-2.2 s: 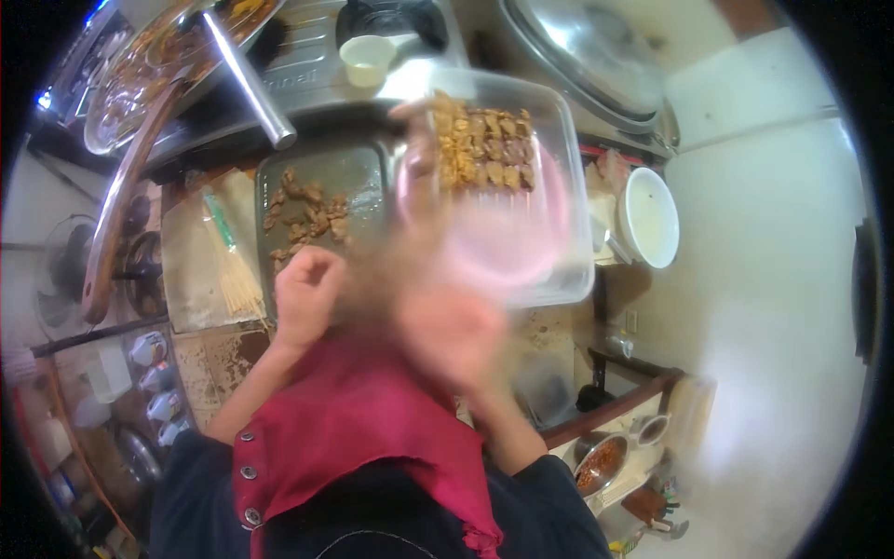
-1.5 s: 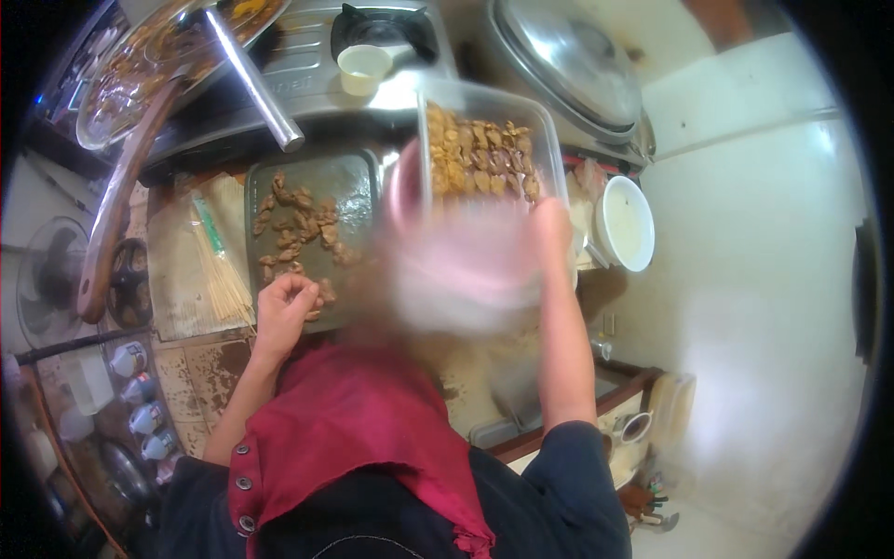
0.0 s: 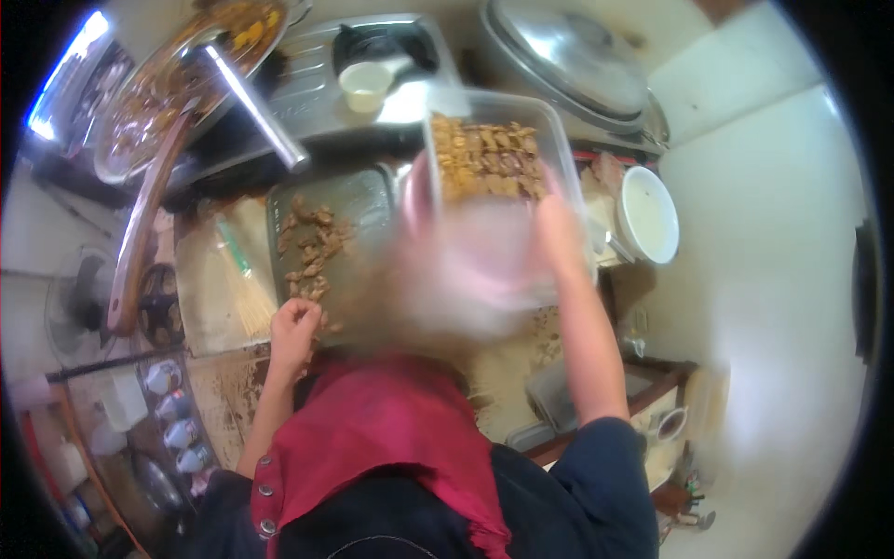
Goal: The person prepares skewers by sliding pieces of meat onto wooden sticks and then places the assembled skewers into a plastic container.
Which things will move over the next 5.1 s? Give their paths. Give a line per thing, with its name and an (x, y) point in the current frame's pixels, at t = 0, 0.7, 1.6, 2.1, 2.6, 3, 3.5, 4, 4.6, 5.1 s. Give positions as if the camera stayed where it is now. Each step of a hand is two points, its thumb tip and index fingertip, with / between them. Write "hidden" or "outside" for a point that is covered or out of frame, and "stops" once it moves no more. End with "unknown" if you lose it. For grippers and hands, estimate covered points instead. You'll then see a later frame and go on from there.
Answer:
wooden skewer: hidden hidden (319, 228) (446, 297) (417, 271) (356, 295) (352, 300) (349, 293) (343, 297) (319, 288)
left hand: (318, 309)/(319, 312) (266, 303)/(263, 317) (391, 323)/(389, 312) (400, 290)/(399, 274) (353, 273)/(354, 266) (310, 252)/(316, 248) (296, 246)/(308, 238) (298, 244)/(313, 238) (291, 240)/(308, 237) (296, 256)/(313, 253)
right hand: (545, 214)/(543, 219) (420, 331)/(423, 324) (395, 330)/(391, 321) (462, 346)/(453, 343) (436, 332)/(425, 321) (401, 346)/(396, 342) (402, 348)/(398, 345) (395, 342)/(391, 336) (385, 342)/(381, 338) (354, 319)/(351, 315)

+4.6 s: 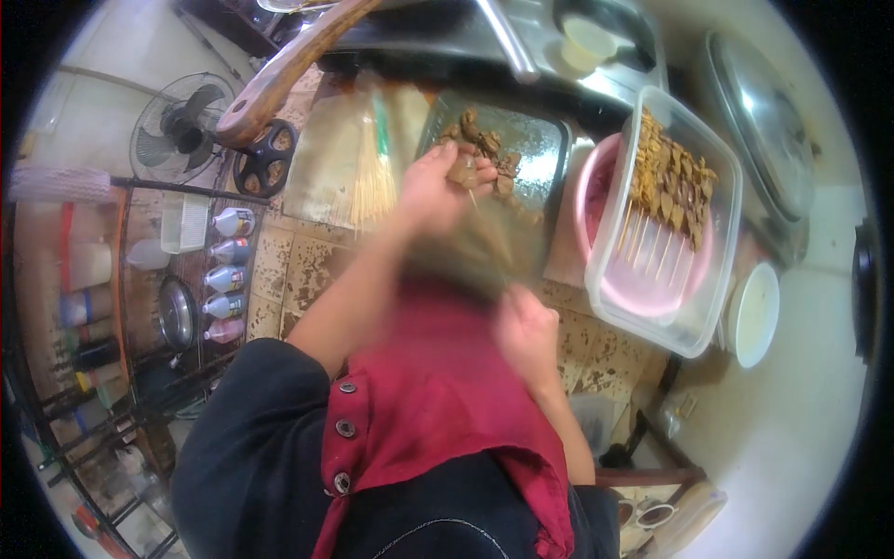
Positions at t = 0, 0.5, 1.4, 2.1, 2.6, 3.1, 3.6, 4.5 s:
wooden skewer: (485, 228) (466, 207) (547, 228) (493, 209) (494, 214) (496, 216) (491, 217) (497, 178)
piece of cooked meat: (462, 172) (462, 186) (546, 238) (503, 238) (506, 246) (508, 248) (504, 248) hidden
piece of cooked meat: hidden hidden (470, 134) (468, 148) (468, 153) (472, 159) (473, 155) (491, 174)
left hand: (453, 145)/(472, 152) (448, 164)/(467, 170) (461, 136)/(474, 126) (466, 135)/(480, 139) (465, 138)/(475, 142) (471, 144)/(481, 151) (465, 135)/(483, 141) (489, 155)/(506, 164)
right hand: (505, 294)/(501, 288) (487, 255)/(483, 250) (536, 265)/(529, 262) (513, 276)/(507, 271) (517, 284)/(512, 279) (519, 284)/(513, 280) (507, 282)/(502, 278) (502, 243)/(500, 231)

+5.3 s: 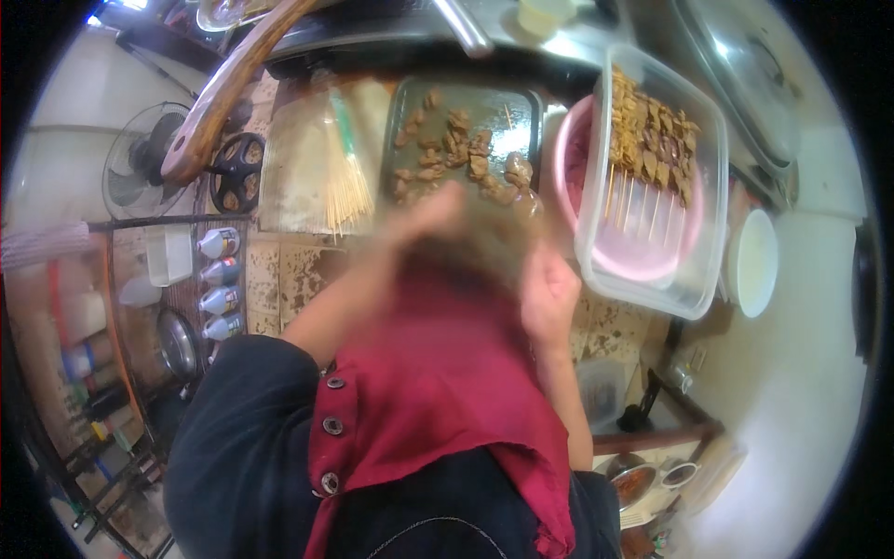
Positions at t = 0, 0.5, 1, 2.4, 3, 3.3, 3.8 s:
wooden skewer: (529, 203) (476, 204) (470, 204) (476, 207) (478, 206) (477, 204) (516, 197)
piece of cooked meat: hidden (496, 241) (490, 238) (493, 238) (494, 238) (494, 236) (523, 229)
piece of cooked meat: (527, 200) (479, 204) hidden hidden hidden hidden (515, 190)
piece of cooked meat: hidden (434, 137) (430, 136) (445, 141) (452, 151) (452, 152) (508, 154)
left hand: (463, 219)/(457, 193) (432, 133)/(440, 127) (426, 124)/(437, 128) (433, 115)/(450, 118) (441, 128)/(458, 132) (443, 128)/(457, 133) (410, 177)/(407, 171)
right hand: (530, 252)/(518, 247) (505, 278)/(498, 273) (504, 276)/(497, 271) (499, 269)/(492, 263) (490, 263)/(486, 259) (487, 258)/(484, 256) (525, 259)/(513, 253)

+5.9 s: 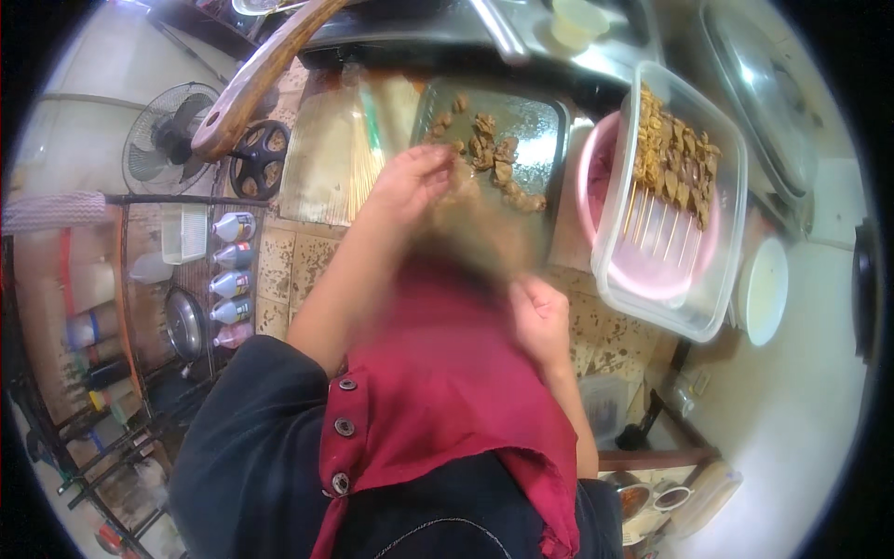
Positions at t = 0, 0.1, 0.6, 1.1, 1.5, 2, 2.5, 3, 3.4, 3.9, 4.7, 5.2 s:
wooden skewer: (485, 224) (486, 224) (516, 194) (760, 240) (690, 175) (671, 169) (671, 169) (686, 191) hidden hidden hidden hidden
piece of cooked meat: (504, 254) (506, 254) (532, 244) (729, 275) hidden hidden hidden hidden hidden hidden hidden hidden
piece of cooked meat: (468, 193) (470, 193) (502, 158) (783, 204) hidden hidden hidden hidden hidden hidden hidden hidden
piece of cooked meat: (455, 168) (458, 168) (495, 127) (805, 183) hidden hidden hidden hidden hidden hidden hidden hidden
steel ladle: (490, 15) (490, 15) (490, 15) (490, 15) (490, 15) (490, 15) (490, 15) (490, 15) (490, 15) outside outside outside
wire strainer with wooden handle: (282, 45) (282, 45) (282, 45) (282, 45) (282, 45) (282, 45) (282, 45) (282, 45) (282, 45) outside outside outside
left hand: (438, 151)/(448, 149) (443, 151)/(451, 150) (431, 129)/(457, 130) (412, 154)/(427, 147) (419, 157)/(432, 149) (403, 172)/(411, 165) (407, 177)/(414, 169) (415, 182)/(423, 174) (358, 153)/(367, 145) (274, 41)/(352, 34) (333, 59)/(359, 38) (330, 54)/(357, 37)
right hand: (516, 285)/(510, 278) (517, 285)/(511, 277) (534, 290)/(520, 283) (698, 303)/(694, 291) (675, 219)/(669, 223) (661, 219)/(659, 221) (657, 218)/(658, 219) (668, 215)/(671, 217) (553, 38)/(578, 26) (510, 48)/(523, 36) (474, 97)/(493, 93) (489, 34)/(495, 31)

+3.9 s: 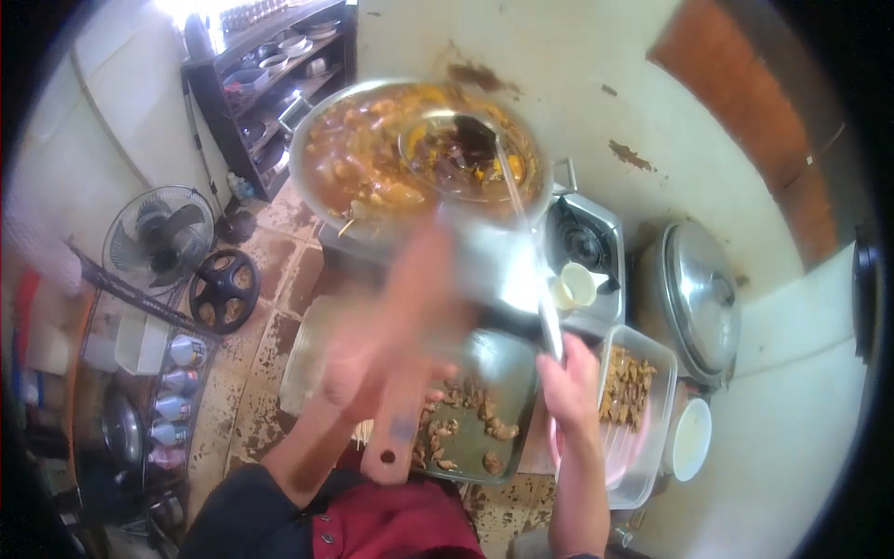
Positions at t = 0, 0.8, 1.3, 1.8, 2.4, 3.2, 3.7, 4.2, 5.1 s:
steel ladle: (520, 217) (524, 219) (537, 216) (532, 218) (534, 223) (534, 229) (540, 242) (529, 250) (521, 239)
wire strainer with wooden handle: (430, 252) (436, 234) (436, 240) (429, 237) (423, 244) (426, 267) stops
piece of cooked meat: hidden hidden hidden hidden hidden hidden (489, 165) (486, 131) hidden
left hand: (373, 309)/(433, 318) (439, 369)/(438, 325) (440, 367)/(438, 324) (436, 350)/(439, 311) (424, 348)/(434, 316) (382, 311)/(382, 310) (474, 169)/(487, 165) (486, 134)/(484, 125) (448, 412)/(441, 399)
right hand: (544, 357)/(550, 339) (530, 419)/(534, 404) (536, 350)/(537, 341) (572, 334)/(552, 333) (551, 374)/(540, 369) (551, 382)/(544, 377) (546, 389)/(537, 384) (533, 377)/(541, 364) (507, 477)/(509, 472)

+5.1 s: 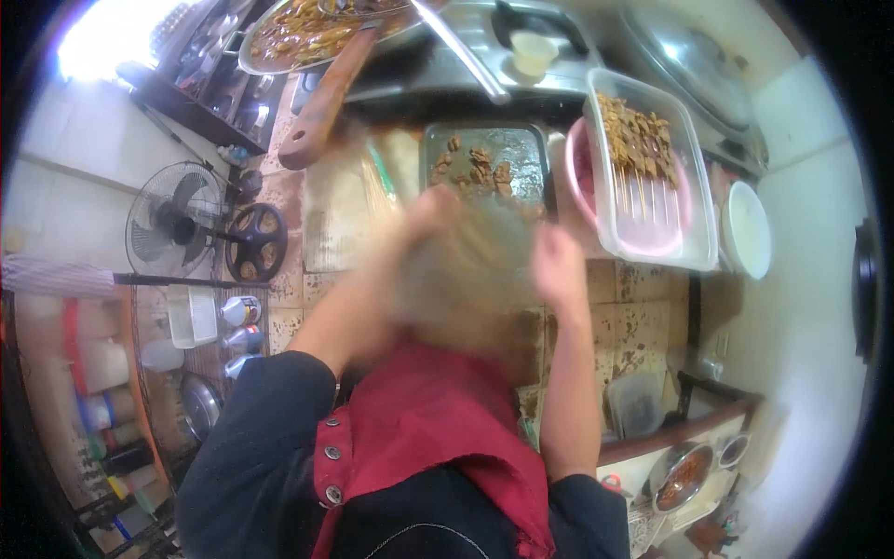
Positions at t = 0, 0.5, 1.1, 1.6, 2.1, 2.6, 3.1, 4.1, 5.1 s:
sauce-covered skewer: hidden hidden hidden (284, 47) (289, 50) (246, 49) (258, 33) (482, 225) (520, 165)
sauce-covered skewer: hidden hidden (301, 54) (296, 47) (295, 46) (316, 14) outside (529, 241) (538, 163)
left hand: (461, 209)/(452, 201) (346, 194)/(348, 192) (286, 76)/(282, 84) (274, 49)/(275, 52) (279, 54)/(273, 58) (227, 47)/(232, 53) (233, 46)/(238, 50) (448, 306)/(444, 297) (529, 217)/(527, 211)
right hand: (535, 238)/(537, 236) (503, 260)/(502, 252) (329, 62)/(343, 57) (328, 42)/(340, 38) (328, 35)/(341, 29) outside outside (546, 305)/(541, 299) (551, 208)/(548, 206)

